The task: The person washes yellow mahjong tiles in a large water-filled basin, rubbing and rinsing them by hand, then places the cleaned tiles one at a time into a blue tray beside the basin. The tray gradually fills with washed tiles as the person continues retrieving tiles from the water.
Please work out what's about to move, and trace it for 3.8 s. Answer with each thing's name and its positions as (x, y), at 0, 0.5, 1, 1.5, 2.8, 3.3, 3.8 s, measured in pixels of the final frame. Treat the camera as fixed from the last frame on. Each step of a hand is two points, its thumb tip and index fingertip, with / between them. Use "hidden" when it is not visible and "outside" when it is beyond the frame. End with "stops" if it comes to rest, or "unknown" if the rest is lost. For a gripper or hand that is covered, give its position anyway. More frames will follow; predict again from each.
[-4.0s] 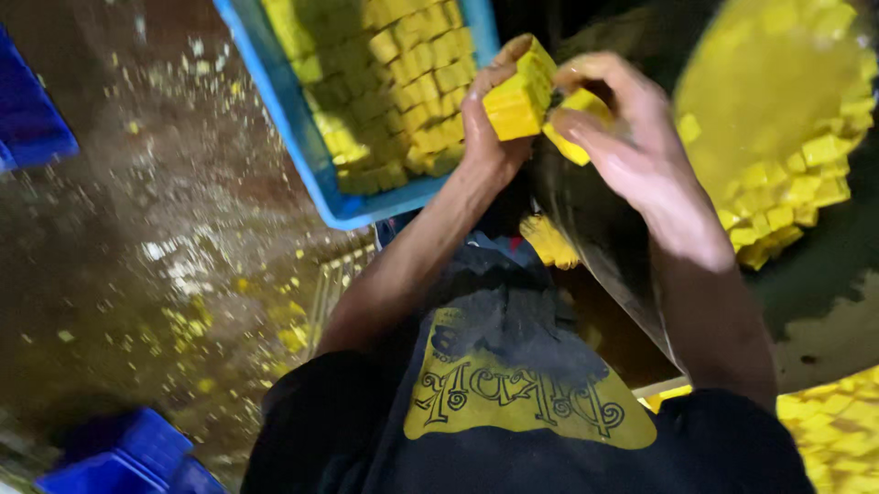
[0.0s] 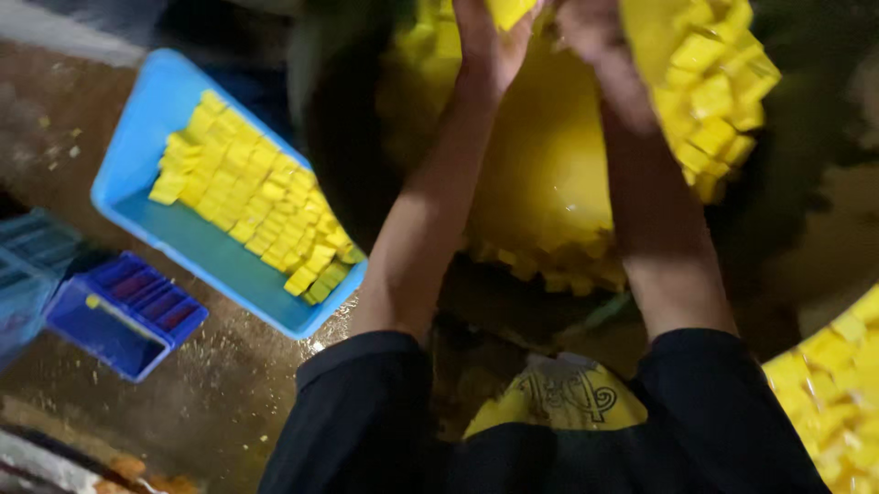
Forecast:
stack of yellow tiles: hidden hidden (271, 144) (297, 225) hidden hidden hidden

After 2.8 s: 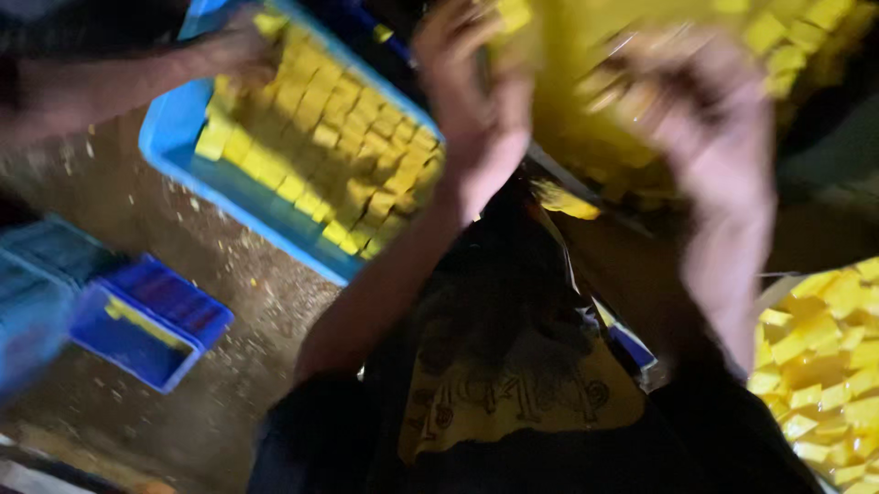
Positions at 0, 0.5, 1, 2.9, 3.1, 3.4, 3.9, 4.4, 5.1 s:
stack of yellow tiles: hidden hidden hidden hidden hidden (435, 28) (423, 144) (415, 172) hidden
small bunch of yellow tiles: hidden hidden hidden hidden (550, 11) (479, 55) hidden hidden hidden
left hand: (516, 73)/(498, 37) (628, 49)/(635, 25) outside unknown
right hand: (621, 101)/(626, 64) (682, 11)/outside outside outside outside (490, 79)/(474, 27) (411, 173)/(382, 127) (363, 162)/(378, 109) (706, 96)/(724, 69)

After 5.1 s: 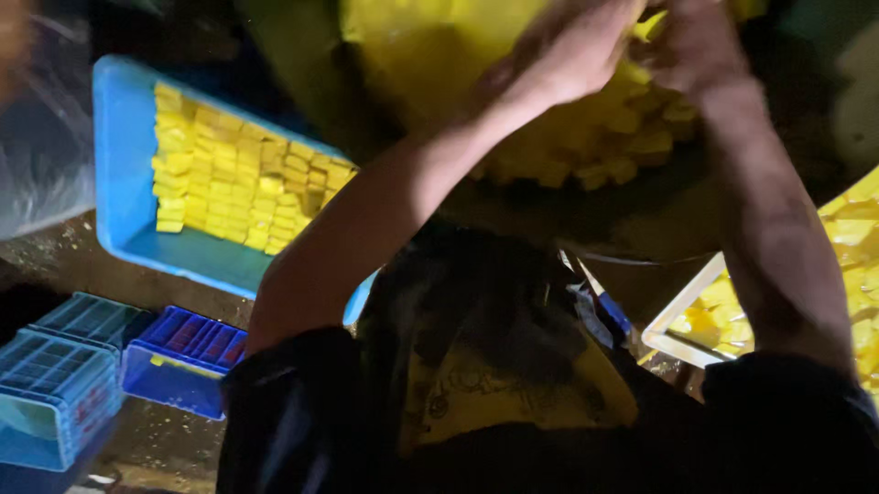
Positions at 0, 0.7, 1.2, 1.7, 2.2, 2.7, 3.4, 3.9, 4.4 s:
stack of yellow tiles: hidden hidden hidden hidden hidden hidden (268, 71) (298, 187) (348, 206)
small bunch of yellow tiles: hidden hidden hidden hidden hidden hidden (352, 58) (314, 206) hidden
left hand: (609, 60)/(613, 31) (583, 87)/(586, 66) outside outside unknown
right hand: (618, 52)/(630, 18) outside unknown

